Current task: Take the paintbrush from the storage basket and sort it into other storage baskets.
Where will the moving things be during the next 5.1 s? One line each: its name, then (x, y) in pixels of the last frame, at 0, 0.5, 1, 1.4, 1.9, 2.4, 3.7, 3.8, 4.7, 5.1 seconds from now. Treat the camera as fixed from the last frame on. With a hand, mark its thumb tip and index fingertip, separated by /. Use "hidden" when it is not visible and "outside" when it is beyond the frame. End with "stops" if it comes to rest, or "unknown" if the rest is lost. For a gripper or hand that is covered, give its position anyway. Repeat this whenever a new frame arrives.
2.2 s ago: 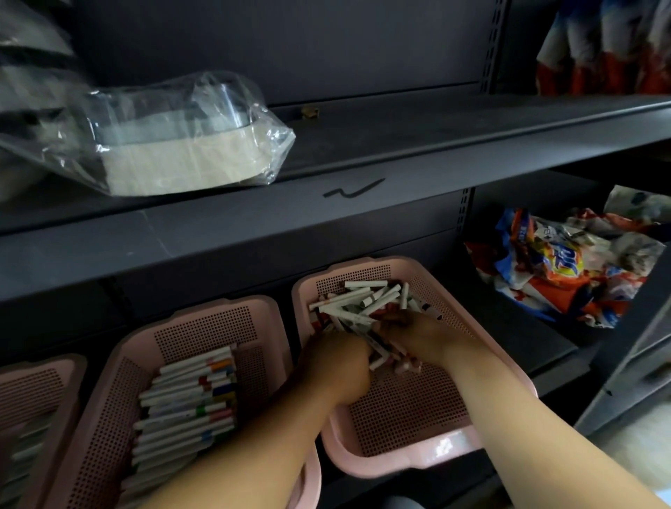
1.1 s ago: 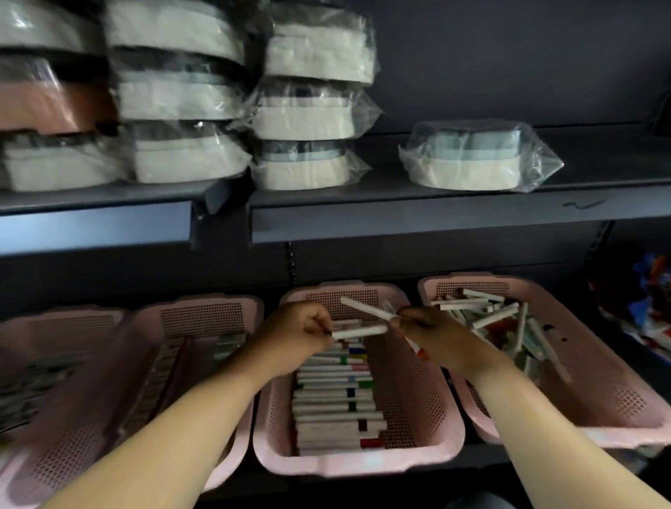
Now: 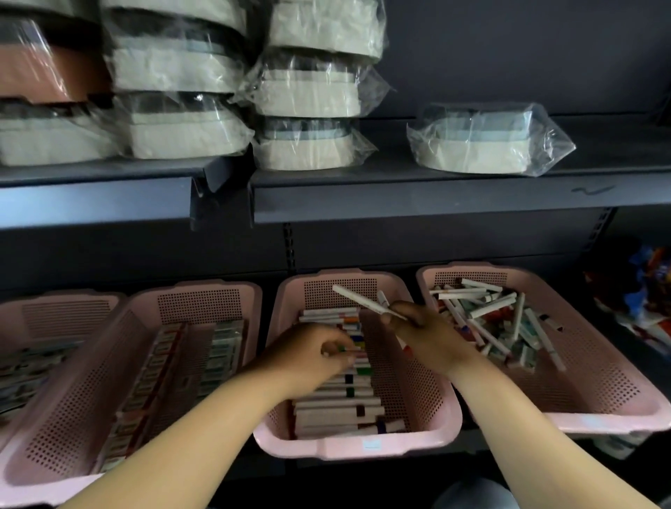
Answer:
white paint marker: (365, 301) (339, 288) (341, 318) hidden hidden hidden hidden hidden hidden hidden
white paint marker with red end: (393, 322) (363, 313) (391, 308) (366, 323) (344, 317) hidden hidden hidden hidden hidden
left hand: (356, 357)/(358, 347) (342, 297)/(349, 305) (341, 331)/(342, 326) (364, 311)/(370, 323) (341, 315)/(341, 311) (363, 418)/(369, 410) (405, 359)/(402, 363) (435, 350)/(436, 355) (474, 351)/(473, 347) (484, 353)/(479, 352)
right hand: (383, 314)/(383, 328) (351, 339)/(354, 345) (391, 335)/(385, 343) (365, 337)/(352, 342) (386, 346)/(374, 346) (391, 340)/(380, 342) (461, 325)/(458, 335) (491, 320)/(486, 332) (497, 331)/(492, 326) unknown

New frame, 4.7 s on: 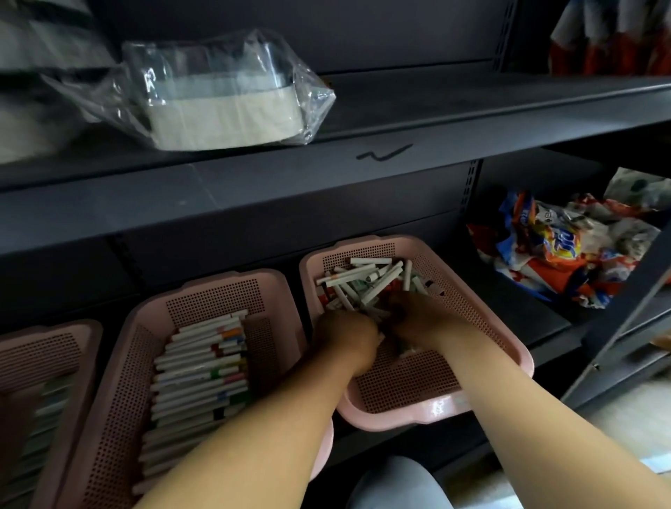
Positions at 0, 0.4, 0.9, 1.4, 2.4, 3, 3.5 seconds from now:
white paint marker: hidden (385, 336) (386, 337) (375, 303) hidden hidden hidden
white paint marker: hidden hidden hidden (400, 255) (218, 326) (226, 322) (207, 333)
white paint marker: hidden hidden hidden hidden (202, 341) (204, 380) hidden
left hand: (362, 338)/(363, 332) (370, 340)/(367, 338) (379, 343)/(368, 341) (375, 317)/(371, 313) (188, 428)/(192, 417) (187, 402)/(195, 397) (207, 378)/(216, 363)

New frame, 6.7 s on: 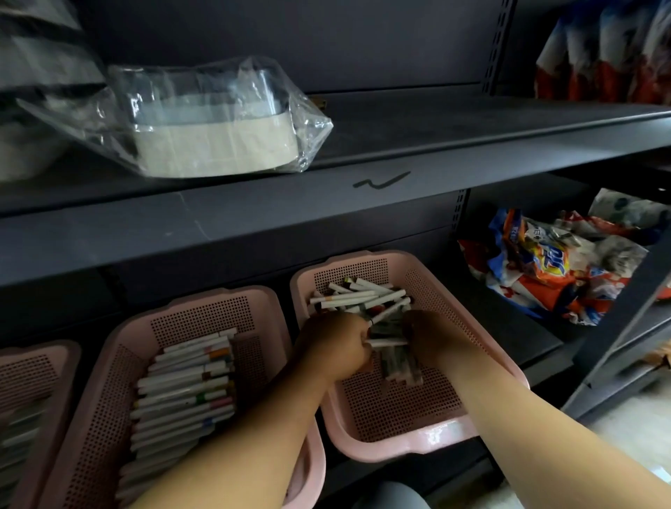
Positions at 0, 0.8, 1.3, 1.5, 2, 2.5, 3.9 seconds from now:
white paint marker: (386, 342) (350, 303) (199, 332) (172, 355) (176, 395) hidden hidden
white paint marker: hidden hidden (269, 304) (227, 329) (211, 354) (175, 351) hidden
white paint marker with green end: hidden (415, 273) (298, 289) (254, 313) (243, 338) (220, 349) (191, 324)
left hand: (366, 340)/(354, 345) (350, 284)/(358, 281) (210, 309)/(212, 303) (168, 340)/(162, 340) (152, 399)/(149, 396) (175, 349)/(175, 343) (202, 328)/(205, 323)
right hand: (412, 331)/(406, 327) (410, 295)/(406, 288) (303, 318)/(286, 321) (240, 347)/(244, 345) (242, 357)/(222, 366) (208, 372)/(204, 366) (202, 340)/(201, 344)

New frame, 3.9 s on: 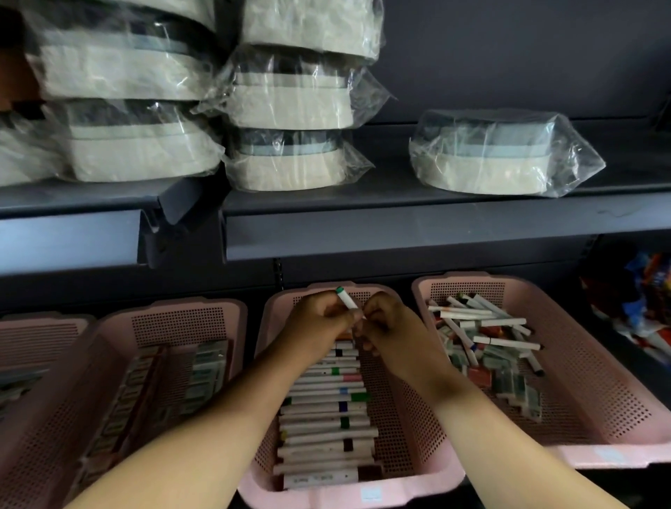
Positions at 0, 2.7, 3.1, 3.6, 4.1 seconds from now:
white paint marker with blue end: hidden (468, 312) (382, 303) (327, 327) hidden
white paint marker: hidden hidden (463, 302) (407, 316) (361, 307)
left hand: (357, 310)/(359, 307) (479, 281)/(485, 284) (362, 298)/(360, 293) (309, 323)/(308, 322) (358, 319)/(366, 316)
right hand: (361, 320)/(361, 323) (520, 336)/(518, 330) (472, 312)/(468, 313) (423, 327)/(425, 343) (365, 324)/(359, 332)

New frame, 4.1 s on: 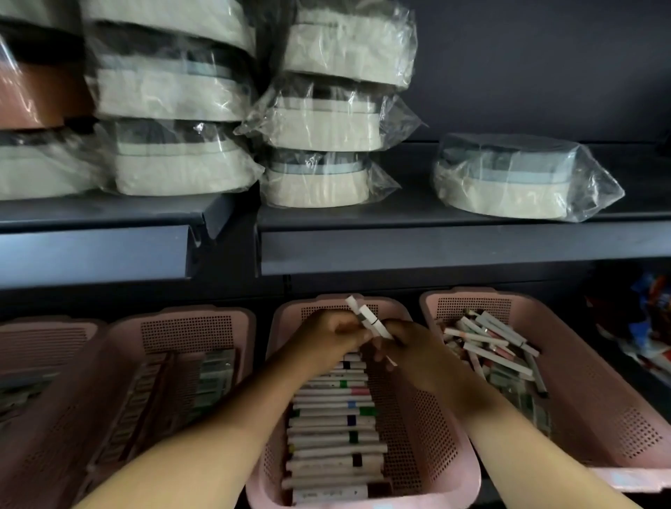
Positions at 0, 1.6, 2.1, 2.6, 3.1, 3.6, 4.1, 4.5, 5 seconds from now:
white paint marker: hidden hidden hidden (511, 361) (508, 376) (506, 354) (507, 344) (462, 312) (333, 346)
white paint marker: hidden hidden hidden hidden hidden hidden hidden (493, 303) (392, 312)
left hand: (368, 333)/(376, 330) (334, 328)/(344, 315) (424, 336)/(433, 322) (496, 360)/(503, 347) (482, 363)/(478, 365) (508, 360)/(506, 352) (506, 340)/(505, 335) (437, 322)/(440, 312) (321, 352)/(330, 338)
right hand: (375, 338)/(369, 345) (388, 345)/(384, 349) (496, 327)/(492, 335) (508, 344)/(515, 330) (512, 360)/(509, 351) (518, 349)/(510, 345) (520, 341)/(516, 341) (506, 321)/(501, 329) (414, 329)/(409, 338)

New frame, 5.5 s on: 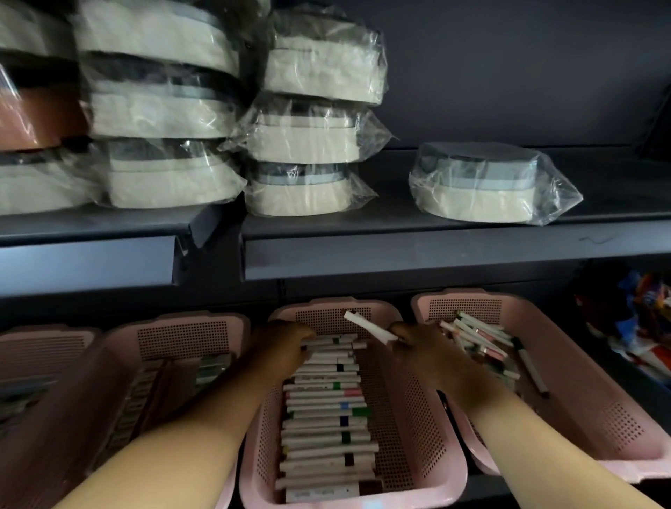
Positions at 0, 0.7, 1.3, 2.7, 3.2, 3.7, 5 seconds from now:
white paint marker: (370, 329) (337, 343) hidden hidden hidden hidden hidden
white paint marker: (376, 327) (349, 341) (365, 330) hidden hidden hidden hidden
white paint marker: hidden hidden hidden hidden hidden (489, 342) (486, 317)
left hand: (313, 350)/(319, 340) (334, 347)/(333, 344) (314, 361)/(315, 342) (449, 358)/(450, 358) (492, 362)/(492, 359) (466, 346)/(470, 340) (471, 330)/(473, 334)
right hand: (392, 341)/(386, 346) (361, 349)/(358, 356) (383, 341)/(380, 348) (503, 336)/(494, 337) (521, 358)/(524, 352) (525, 367)/(519, 360) (493, 354)/(481, 346)

